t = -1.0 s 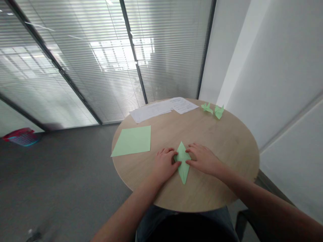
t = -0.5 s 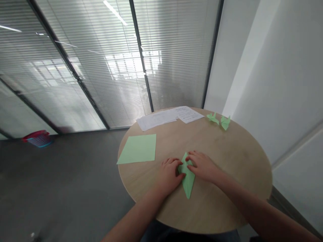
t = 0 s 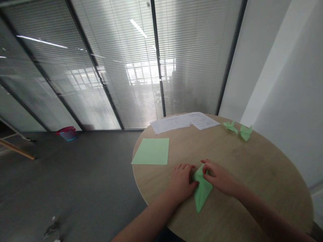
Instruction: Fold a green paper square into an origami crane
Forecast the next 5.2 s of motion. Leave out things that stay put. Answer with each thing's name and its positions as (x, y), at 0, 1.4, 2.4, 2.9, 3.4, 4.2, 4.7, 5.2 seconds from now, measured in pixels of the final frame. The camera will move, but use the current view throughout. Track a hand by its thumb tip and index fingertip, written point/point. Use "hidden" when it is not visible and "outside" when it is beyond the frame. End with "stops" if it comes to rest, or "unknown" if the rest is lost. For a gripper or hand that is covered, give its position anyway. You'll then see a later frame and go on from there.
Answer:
partly folded green origami paper: (203, 186) (199, 152) (202, 151) (203, 149) (202, 147) (201, 152) (200, 150) (199, 151)
left hand: (196, 183)/(195, 169) (199, 148)/(196, 145) (198, 150)/(199, 150) (198, 147)/(195, 144) (199, 148)/(199, 152) (201, 150)/(201, 157) (197, 146)/(193, 155) (200, 153)/(197, 157)
right hand: (205, 174)/(204, 174) (204, 152)/(202, 148) (207, 152)/(204, 150) (208, 151)/(205, 152) (210, 148)/(206, 141) (205, 152)/(202, 155) (206, 149)/(202, 154) (203, 151)/(200, 156)

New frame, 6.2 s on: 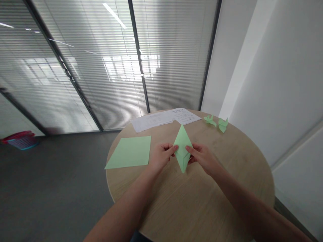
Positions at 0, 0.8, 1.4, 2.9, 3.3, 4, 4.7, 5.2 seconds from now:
left hand: (178, 145)/(174, 154) (178, 146)/(178, 152) (176, 145)/(177, 151) (177, 144)/(175, 146) (174, 144)/(172, 146) (176, 155)/(179, 140) stops
right hand: (185, 147)/(182, 151) (186, 147)/(185, 152) (186, 145)/(184, 150) (183, 150)/(180, 149) (183, 152)/(180, 143) (181, 154)/(180, 143) (186, 151)/(185, 143) (184, 154)/(184, 145)

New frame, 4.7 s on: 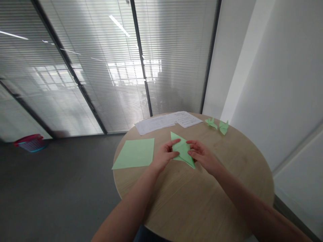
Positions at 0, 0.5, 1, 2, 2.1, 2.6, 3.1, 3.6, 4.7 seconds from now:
left hand: (180, 154)/(181, 140) (180, 156)/(182, 142) (180, 155)/(181, 140) (180, 155)/(179, 138) (180, 155)/(179, 138) (180, 155)/(179, 138) (185, 156)/(187, 151) (185, 156)/(186, 148) (179, 154)/(181, 146)
right hand: (187, 152)/(187, 145) (186, 155)/(186, 147) (186, 155)/(186, 147) (188, 159)/(185, 140) (190, 159)/(186, 140) (190, 154)/(188, 138) (191, 148)/(191, 139) (190, 148)/(189, 141) (190, 153)/(185, 141)

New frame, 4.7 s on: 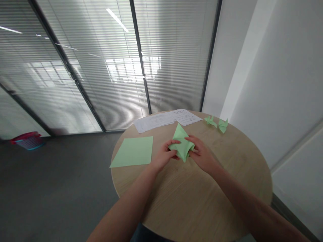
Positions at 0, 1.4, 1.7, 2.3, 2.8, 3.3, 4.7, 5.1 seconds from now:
partly folded green origami paper: (182, 143) (181, 143) (181, 144) (181, 148) (179, 148) (178, 153) stops
left hand: (178, 153)/(180, 144) (180, 154)/(177, 136) (176, 149)/(176, 140) (178, 144)/(178, 144) (176, 144)/(176, 145) (172, 140)/(177, 143) (178, 144)/(178, 151) (177, 143)/(177, 147)
right hand: (189, 151)/(184, 139) (188, 150)/(187, 149) (187, 152)/(186, 151) (186, 152)/(184, 143) (191, 142)/(182, 141) (184, 148)/(177, 143) (182, 154)/(179, 150) (182, 154)/(181, 138)

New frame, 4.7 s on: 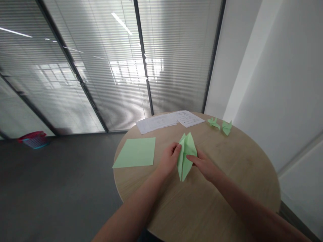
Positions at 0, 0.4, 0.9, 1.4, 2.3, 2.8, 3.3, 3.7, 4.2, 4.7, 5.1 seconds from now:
partly folded green origami paper: (186, 155) (184, 154) (181, 146) (183, 145) (184, 153) (180, 153) (181, 153) (182, 152) (181, 153) stops
left hand: (181, 145)/(181, 152) (180, 145)/(180, 149) (174, 142)/(172, 146) (179, 144)/(177, 146) (177, 147)/(176, 141) (172, 141)/(173, 141) (170, 138)/(172, 139) (175, 143)/(174, 137) (177, 147)/(173, 139) (171, 143)/(172, 141) (167, 141)/(170, 141)
right hand: (186, 156)/(183, 151) (186, 155)/(185, 140) (183, 156)/(189, 138) (185, 153)/(188, 138) (185, 159)/(183, 145) (185, 160)/(181, 145) (185, 159)/(182, 144) (185, 158)/(183, 143) (184, 159)/(182, 144) stops

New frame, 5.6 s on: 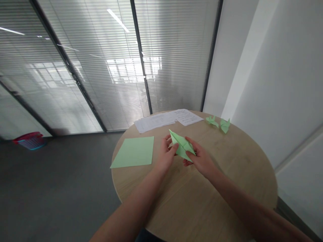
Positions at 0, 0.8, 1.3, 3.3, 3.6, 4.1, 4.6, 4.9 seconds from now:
partly folded green origami paper: (182, 146) (179, 148) (181, 151) (184, 171) (184, 174) (183, 174) (184, 177) (184, 177)
left hand: (177, 143)/(173, 137) (175, 140)/(173, 135) (175, 144)/(175, 142) (176, 172)/(180, 167) (177, 178)/(182, 176) (177, 182)/(186, 176) (183, 191)/(187, 182) (187, 195)/(190, 185)
right hand: (185, 152)/(184, 138) (190, 144)/(183, 139) (185, 148)/(181, 140) (190, 167)/(191, 169) (188, 167)/(192, 172) (186, 168)/(191, 171) (187, 168)/(192, 172) (187, 166)/(190, 168)

